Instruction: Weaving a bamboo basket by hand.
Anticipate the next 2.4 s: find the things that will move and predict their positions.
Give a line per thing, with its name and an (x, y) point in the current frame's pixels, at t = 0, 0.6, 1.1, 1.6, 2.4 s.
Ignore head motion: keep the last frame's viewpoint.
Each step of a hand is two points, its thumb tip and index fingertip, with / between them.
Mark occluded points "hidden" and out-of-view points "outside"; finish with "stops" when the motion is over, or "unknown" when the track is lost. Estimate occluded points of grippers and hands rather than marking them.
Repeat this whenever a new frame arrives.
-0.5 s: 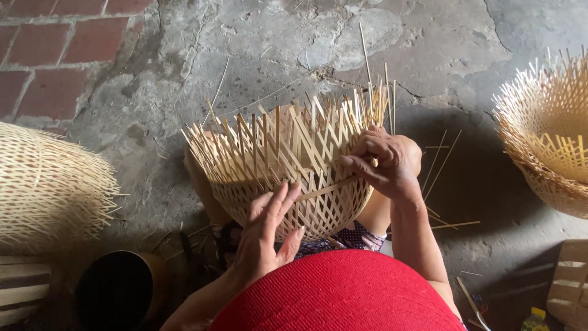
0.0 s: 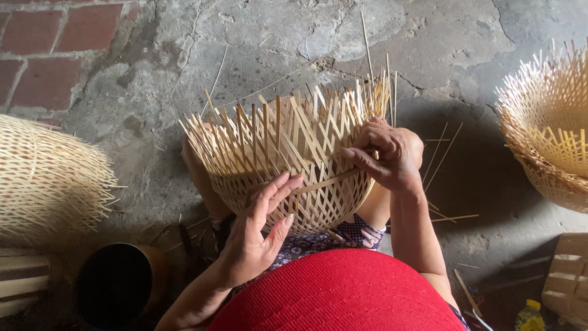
left hand: (293, 218)/(282, 176) (289, 228)/(276, 187) (300, 214)/(284, 171) (286, 152)/(273, 136) (292, 158)/(285, 146)

